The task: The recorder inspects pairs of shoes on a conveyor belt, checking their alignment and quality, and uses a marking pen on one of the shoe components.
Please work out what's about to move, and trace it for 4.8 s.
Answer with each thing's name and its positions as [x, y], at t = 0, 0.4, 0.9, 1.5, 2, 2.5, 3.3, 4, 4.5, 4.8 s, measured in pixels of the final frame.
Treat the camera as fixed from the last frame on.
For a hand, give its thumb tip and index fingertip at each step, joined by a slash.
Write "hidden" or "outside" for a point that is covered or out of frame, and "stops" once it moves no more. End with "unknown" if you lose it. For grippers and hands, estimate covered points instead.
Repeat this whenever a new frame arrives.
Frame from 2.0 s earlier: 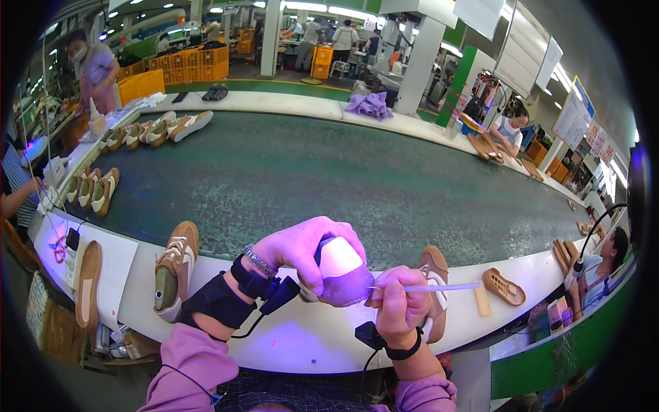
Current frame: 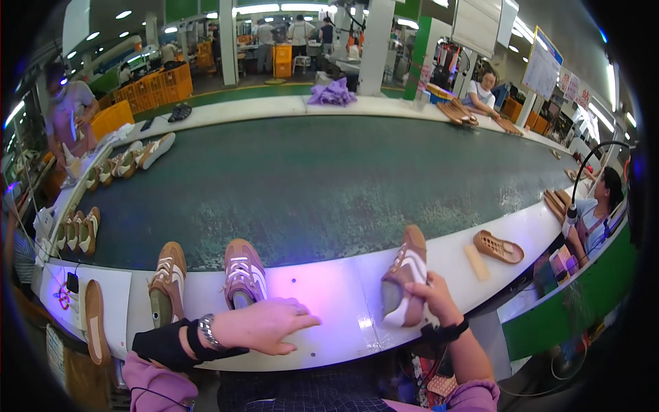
tan sneaker with white stripes: [406, 278] [345, 304] [300, 263] [301, 288] [299, 275] [314, 301] [312, 298] [315, 295] [315, 289] [315, 283]
thin translucent marking pen: hidden hidden [375, 275] [343, 301] [351, 283] [391, 254] [376, 242] [383, 247] [388, 248] [387, 241]
left hand: [288, 345]/[312, 321] [350, 339]/[385, 295] [301, 302]/[302, 224] [301, 318]/[302, 246] [302, 309]/[298, 233] [315, 322]/[322, 277] [313, 318]/[317, 274] [315, 315]/[321, 271] [315, 310]/[321, 265] [316, 304]/[320, 261]
right hand: [410, 286]/[410, 277] [375, 286]/[344, 289] [340, 300]/[352, 247] [320, 321]/[320, 263] [326, 303]/[323, 246] [373, 250]/[355, 241] [347, 255]/[341, 263] [352, 256]/[346, 264] [353, 257]/[347, 267] [357, 248]/[349, 255]

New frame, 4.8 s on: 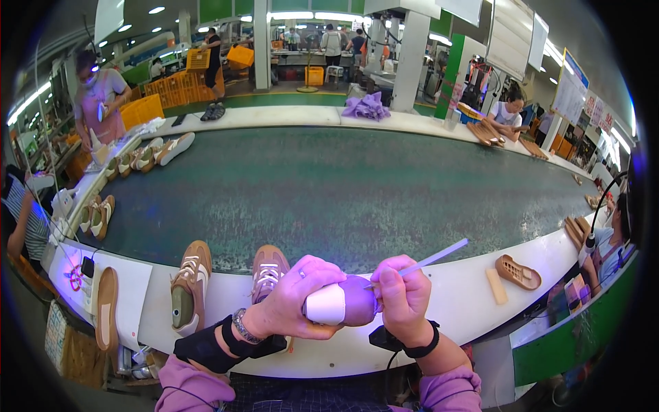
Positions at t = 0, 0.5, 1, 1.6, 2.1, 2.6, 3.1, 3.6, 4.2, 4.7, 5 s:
tan sneaker with white stripes: [339, 302] [341, 299] [343, 294] [346, 288] [345, 286] [346, 281] [347, 276] [345, 268] [347, 280] stops
thin translucent marking pen: [417, 265] [417, 260] [420, 267] [424, 268] [426, 272] [425, 271] [424, 276] [411, 302] [428, 271] [428, 270] [424, 275]
right hand: [386, 270]/[376, 276] [385, 264]/[376, 271] [390, 270]/[381, 273] [390, 269]/[382, 273] [393, 273]/[385, 273] [392, 271]/[384, 272] [390, 272]/[384, 275] [378, 290]/[375, 291] [396, 268]/[386, 274] [393, 271]/[384, 277] [387, 276]/[380, 281]

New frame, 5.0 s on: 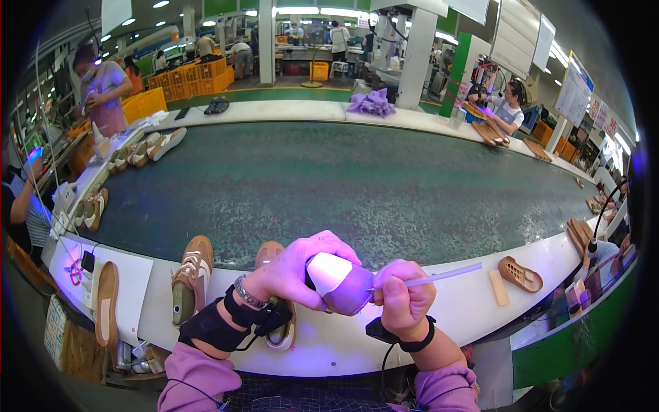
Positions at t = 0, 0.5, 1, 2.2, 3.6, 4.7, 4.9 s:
tan sneaker with white stripes: [271, 278] [271, 278] [271, 278] [251, 231] [226, 146] stops
tan sneaker with white stripes: [339, 282] [339, 282] [373, 329] [310, 229] [255, 135] stops
tan sneaker with white stripes: [192, 280] [192, 280] [192, 280] [192, 280] [139, 216] [122, 197] [122, 197]
thin translucent marking pen: [425, 279] [431, 262] [390, 361] hidden [380, 269] [469, 307] [478, 313]
left hand: [326, 310]/[357, 263] [323, 309]/[354, 263] [332, 345]/[370, 309] [231, 224]/[237, 214] [121, 224]/[126, 220] [201, 193]/[205, 196] [223, 193]/[227, 195]
right hand: [386, 280]/[378, 284] [413, 263]/[397, 263] [358, 372]/[374, 308] [315, 227]/[300, 220] [357, 274]/[354, 256] [489, 339]/[468, 333] [494, 336]/[471, 333]

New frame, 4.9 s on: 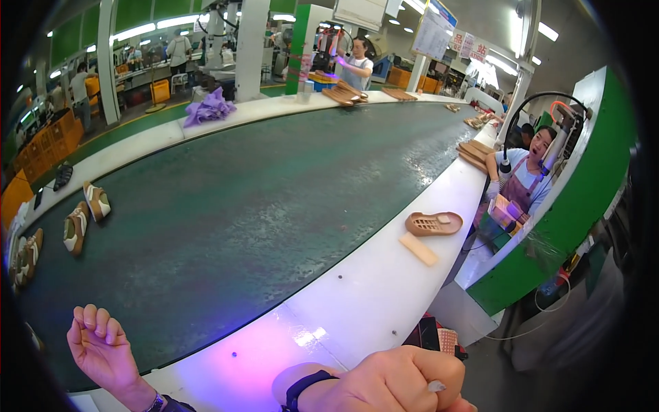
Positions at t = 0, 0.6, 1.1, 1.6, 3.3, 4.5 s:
thin translucent marking pen: [436, 386] [442, 403] hidden hidden hidden hidden
left hand: [75, 322]/[79, 322] [81, 317]/[88, 323] [82, 319]/[90, 320] [80, 319]/[89, 322] [124, 380]/[134, 348] [177, 388]/[183, 361]
right hand: outside/[438, 411] outside outside outside outside unknown

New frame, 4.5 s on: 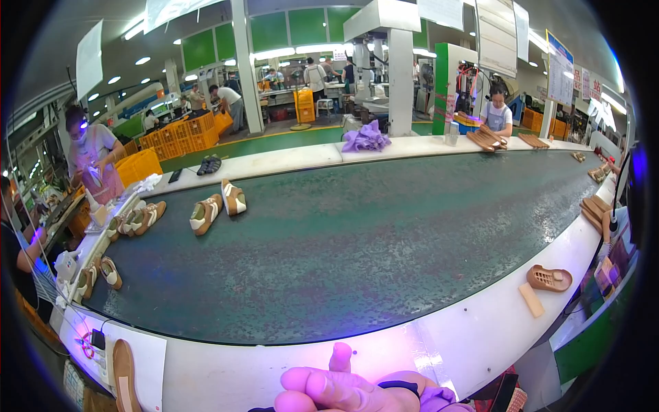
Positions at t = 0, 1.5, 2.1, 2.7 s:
left hand: [303, 359]/[318, 339] [331, 362]/[344, 343] [336, 361]/[350, 342] [331, 359]/[342, 339]

